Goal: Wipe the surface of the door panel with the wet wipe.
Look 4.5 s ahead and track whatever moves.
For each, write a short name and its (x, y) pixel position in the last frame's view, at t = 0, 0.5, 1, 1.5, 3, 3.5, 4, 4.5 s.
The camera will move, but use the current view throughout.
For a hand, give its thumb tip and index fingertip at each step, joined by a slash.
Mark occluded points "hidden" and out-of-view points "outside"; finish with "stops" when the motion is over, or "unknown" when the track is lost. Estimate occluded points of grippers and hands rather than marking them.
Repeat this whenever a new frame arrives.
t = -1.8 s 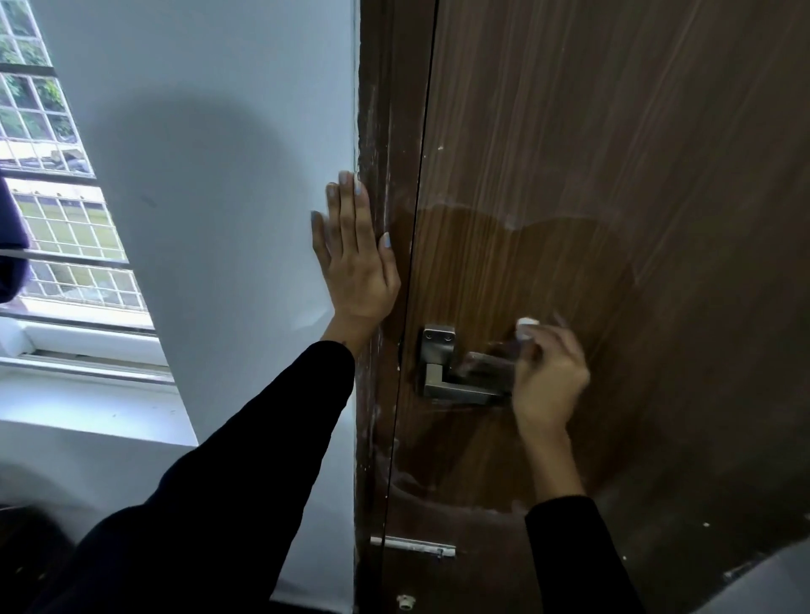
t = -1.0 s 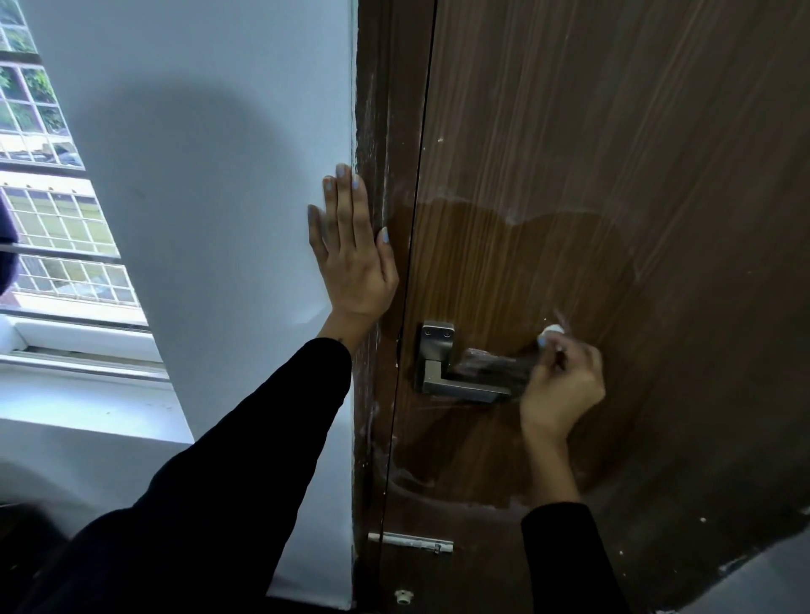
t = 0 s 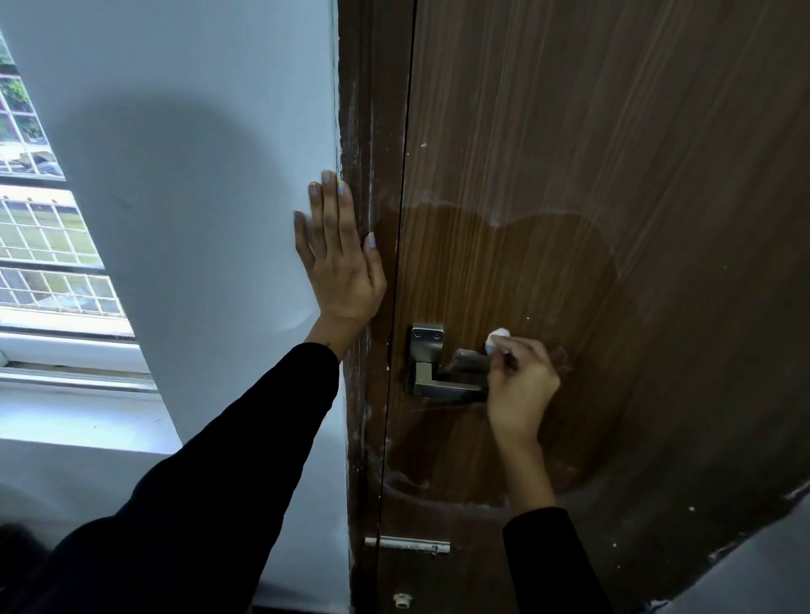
white wet wipe: (497, 339) (489, 350) (494, 340) (451, 346) (542, 327) (535, 346) (533, 344) (522, 365)
right hand: (499, 353)/(500, 337) (492, 356)/(494, 344) (495, 353)/(495, 338) (453, 358)/(447, 347) (538, 334)/(548, 318) (534, 353)/(532, 344) (530, 355)/(528, 344) (525, 376)/(525, 361)

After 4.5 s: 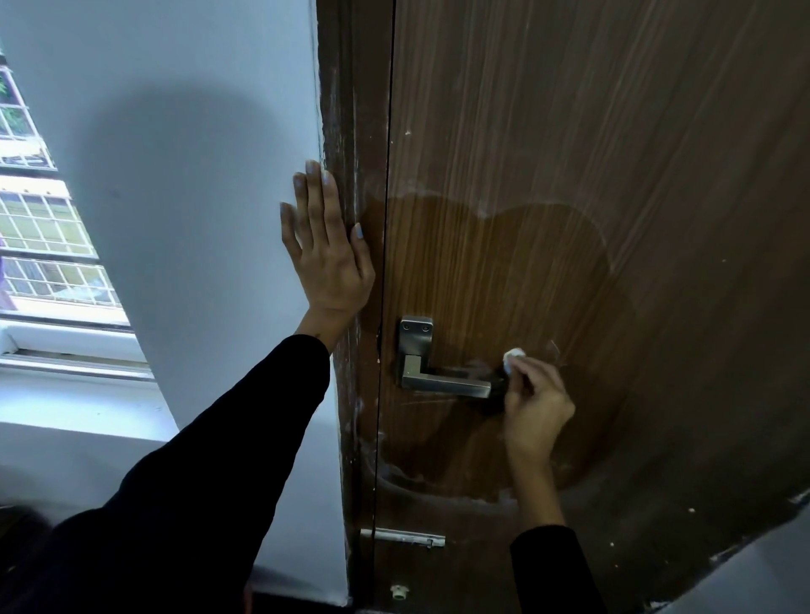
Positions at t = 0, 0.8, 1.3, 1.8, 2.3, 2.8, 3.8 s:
white wet wipe: (513, 360) (508, 365) (487, 378) (469, 355) (433, 396) (454, 402) (507, 388)
right hand: (515, 371)/(516, 355) (502, 409)/(507, 367) (451, 450)/(476, 385) (434, 427)/(458, 366) (417, 476)/(424, 402) (408, 468)/(439, 402) (455, 448)/(501, 391)

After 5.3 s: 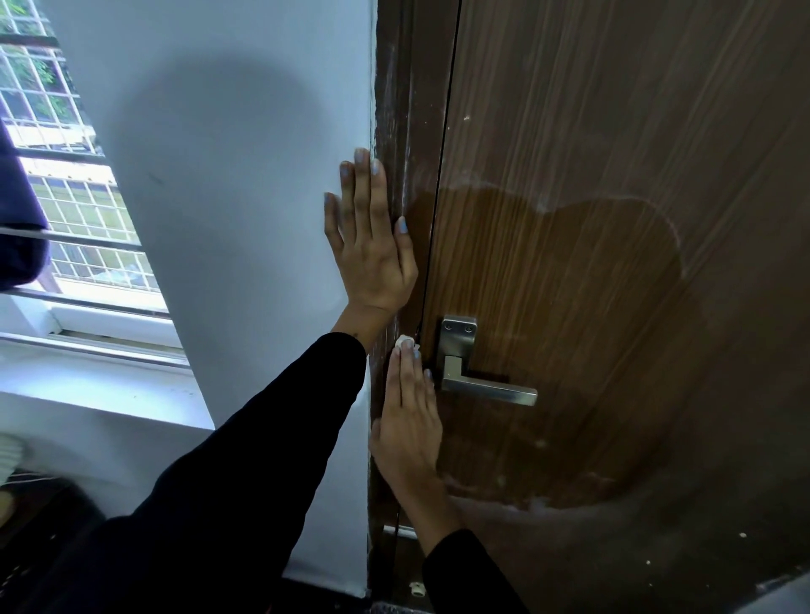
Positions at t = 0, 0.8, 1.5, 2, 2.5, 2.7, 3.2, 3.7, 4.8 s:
white wet wipe: (405, 343) (439, 412) (548, 358) (528, 292) (547, 254) (533, 192) (506, 214) (549, 242) (618, 210)
right hand: (388, 415)/(401, 347) (445, 495)/(440, 418) (530, 410)/(545, 361) (486, 340)/(519, 296) (483, 292)/(537, 257) (463, 242)/(521, 199) (456, 271)/(498, 220) (482, 277)/(541, 243) (541, 245)/(615, 211)

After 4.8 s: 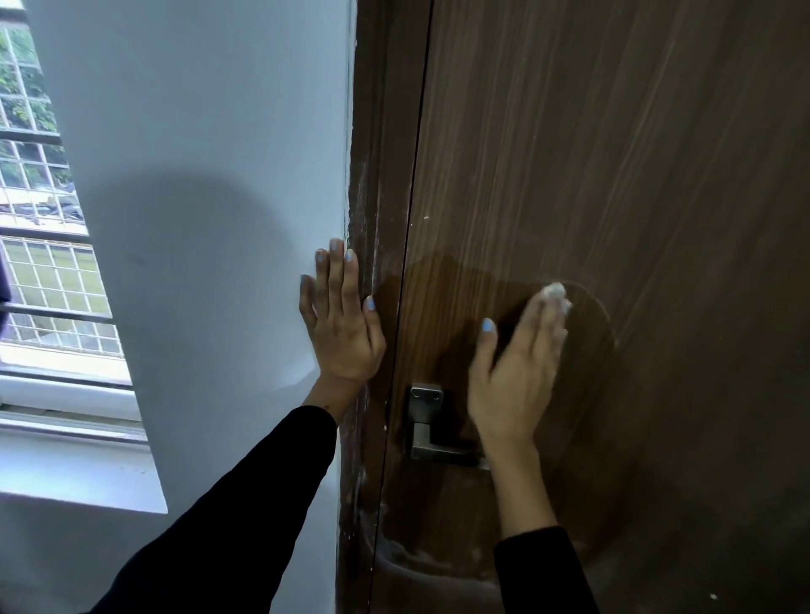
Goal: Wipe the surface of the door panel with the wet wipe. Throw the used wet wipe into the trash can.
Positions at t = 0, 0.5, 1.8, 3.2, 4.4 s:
white wet wipe: (554, 292) (552, 320) (443, 468) hidden hidden
left hand: (365, 293)/(344, 248) (365, 292)/(345, 249) (365, 292)/(346, 249) (364, 293)/(343, 254) outside
right hand: (494, 321)/(553, 293) (481, 342)/(547, 319) (415, 560)/(436, 478) (366, 463)/(365, 454) outside

